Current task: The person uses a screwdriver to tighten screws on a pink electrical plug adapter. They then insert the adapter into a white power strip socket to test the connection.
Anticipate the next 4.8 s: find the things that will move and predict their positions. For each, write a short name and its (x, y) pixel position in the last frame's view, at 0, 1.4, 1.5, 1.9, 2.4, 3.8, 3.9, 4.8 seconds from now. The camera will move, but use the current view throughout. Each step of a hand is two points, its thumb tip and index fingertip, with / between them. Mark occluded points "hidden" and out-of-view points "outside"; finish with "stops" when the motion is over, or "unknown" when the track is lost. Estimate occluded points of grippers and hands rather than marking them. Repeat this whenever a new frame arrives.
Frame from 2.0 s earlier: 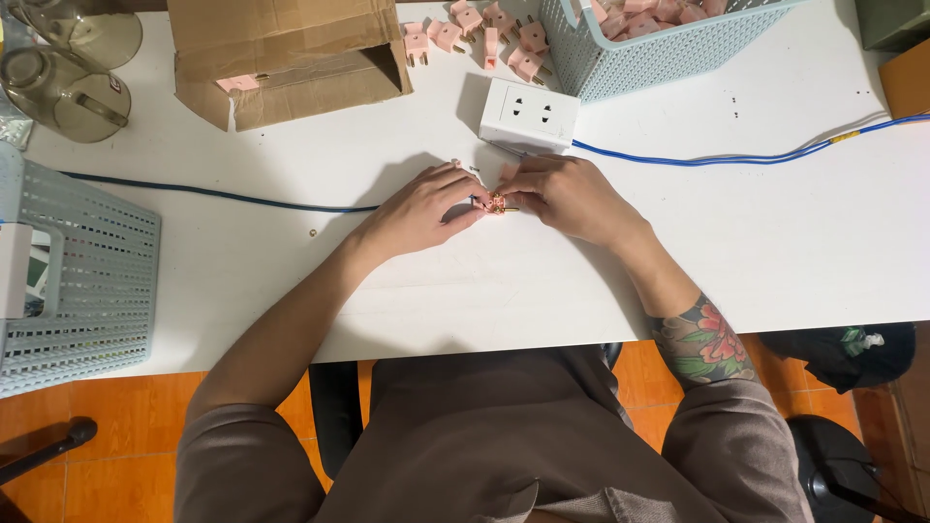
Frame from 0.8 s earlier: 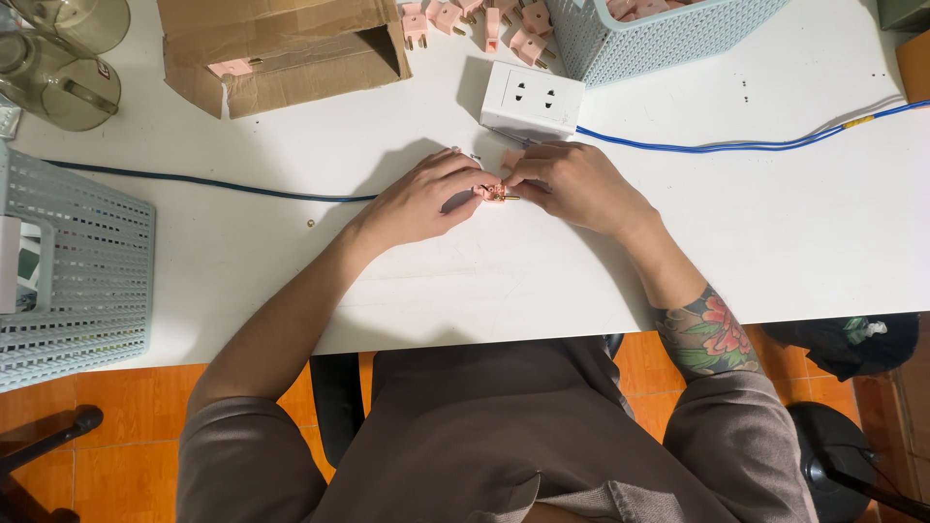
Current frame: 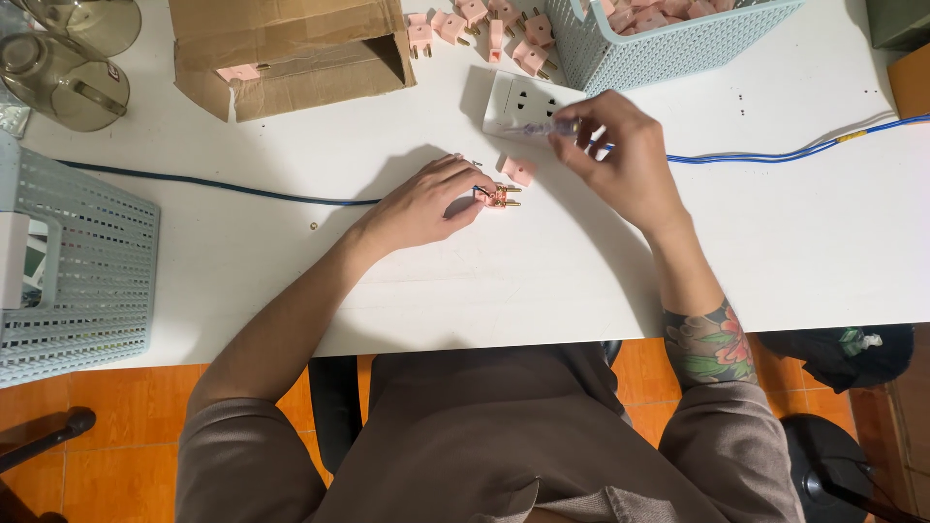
clear-handled screwdriver: (545, 128) (527, 156) (525, 156) (513, 158) (511, 159) (511, 158) (510, 162) (514, 156)
right hand: (556, 144)/(558, 125) (539, 150)/(518, 121) (537, 151)/(518, 117) (512, 160)/(498, 126) (520, 149)/(502, 125) (512, 157)/(503, 129) (503, 164)/(504, 133) (506, 164)/(504, 129)

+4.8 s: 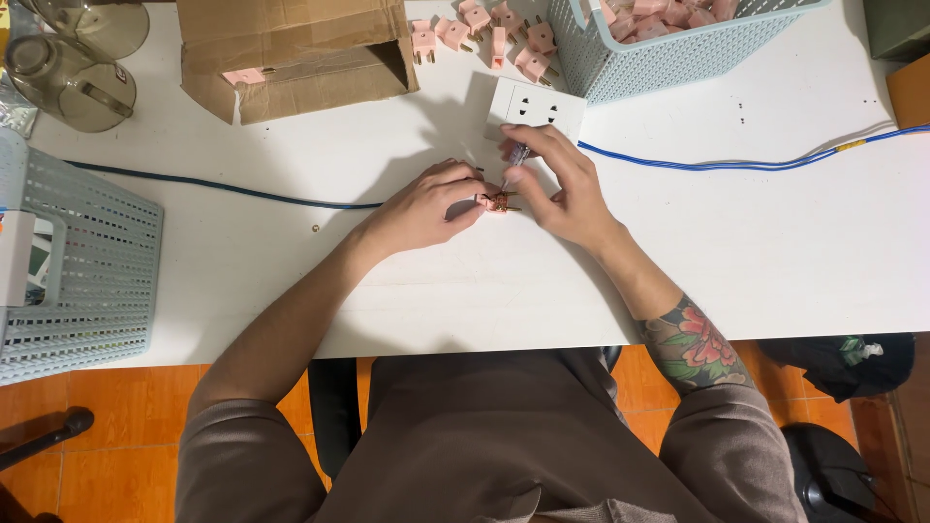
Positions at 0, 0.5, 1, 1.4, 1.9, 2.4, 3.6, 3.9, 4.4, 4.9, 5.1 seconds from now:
clear-handled screwdriver: (516, 161) (514, 165) (513, 163) (514, 164) (516, 165) (515, 164) (548, 164) (547, 189) (541, 192) stops
right hand: (508, 169)/(505, 134) (509, 168)/(502, 135) (515, 163)/(505, 133) (515, 166)/(506, 132) (508, 168)/(506, 136) (505, 173)/(503, 139) (529, 161)/(532, 139) (528, 195)/(531, 190) (522, 202)/(526, 194) stops

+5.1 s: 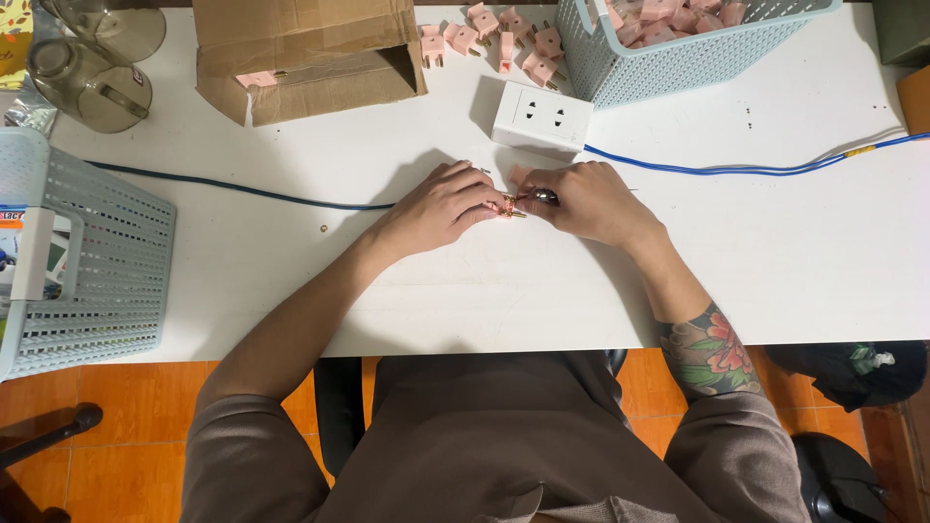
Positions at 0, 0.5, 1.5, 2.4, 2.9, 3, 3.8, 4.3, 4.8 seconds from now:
right hand: (522, 205)/(530, 198) (522, 205)/(533, 199) (521, 205)/(533, 199) (517, 203)/(526, 200) (516, 203)/(534, 198) (516, 203)/(533, 198) (518, 215)/(531, 210) (520, 206)/(531, 200) (512, 199)/(513, 190)

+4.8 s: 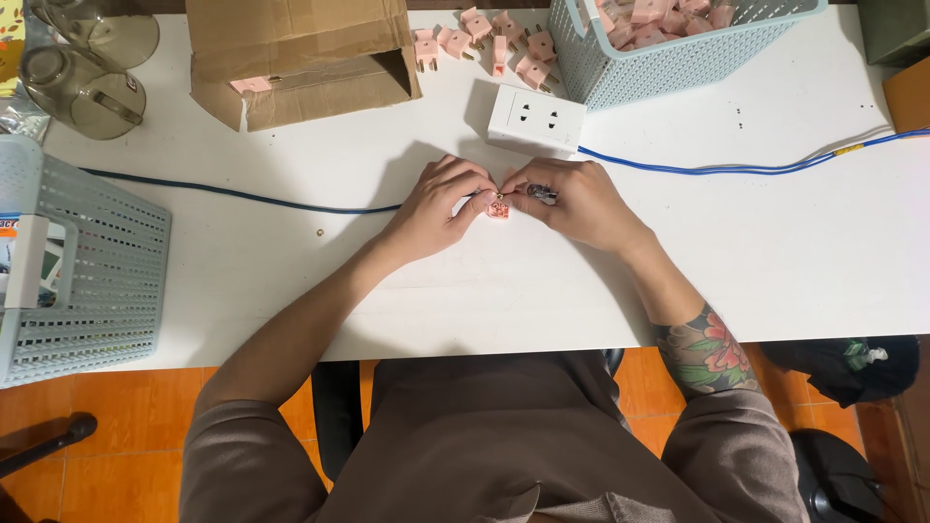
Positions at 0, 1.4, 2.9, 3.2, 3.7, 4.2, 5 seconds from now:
right hand: (507, 200)/(508, 192) (514, 209)/(518, 202) (508, 213)/(516, 206) (512, 210)/(520, 205) (501, 208)/(517, 207) (513, 215)/(521, 210) (503, 211)/(512, 204)

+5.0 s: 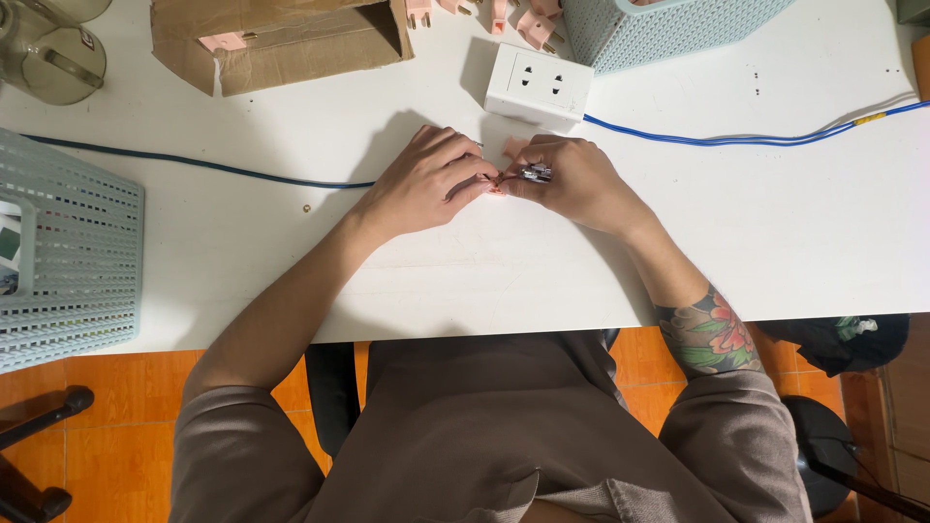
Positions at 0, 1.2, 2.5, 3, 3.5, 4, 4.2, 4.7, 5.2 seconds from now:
clear-handled screwdriver: (536, 173) (534, 183) (524, 143) (521, 149) (513, 172) (509, 177) (512, 166) stops
right hand: (501, 186)/(511, 178) (514, 194)/(516, 181) (518, 149)/(510, 117) (514, 160)/(515, 129) (503, 181)/(499, 155) (502, 186)/(490, 162) (514, 173)/(499, 148) (501, 180)/(496, 150) (510, 169)/(493, 142)

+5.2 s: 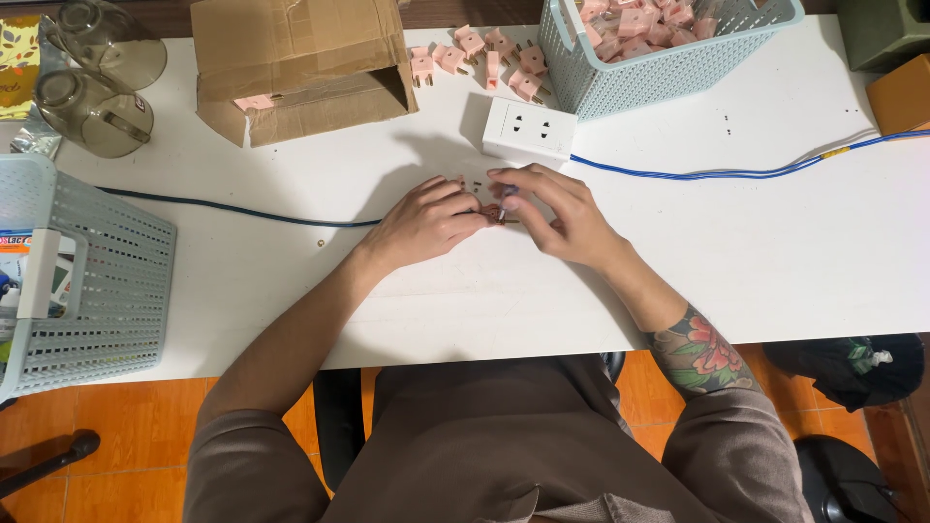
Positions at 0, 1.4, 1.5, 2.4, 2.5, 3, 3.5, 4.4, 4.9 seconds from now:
clear-handled screwdriver: (507, 198) (510, 196) (508, 198) (506, 195) (509, 199) (509, 195) (509, 198) (543, 186) (540, 168)
left hand: (483, 219)/(481, 226) (482, 218)/(483, 225) (481, 219)/(480, 226) (483, 218)/(484, 225) (484, 217)/(486, 224) (483, 219)/(484, 225) (483, 218)/(482, 225) (467, 195)/(475, 188) (466, 196)/(471, 176)
right hand: (505, 201)/(489, 177) (502, 203)/(493, 183) (511, 197)/(493, 175) (506, 200)/(494, 177) (500, 205)/(495, 180) (501, 202)/(491, 181) (509, 198)/(493, 178) (524, 185)/(523, 166) (529, 181)/(523, 163)

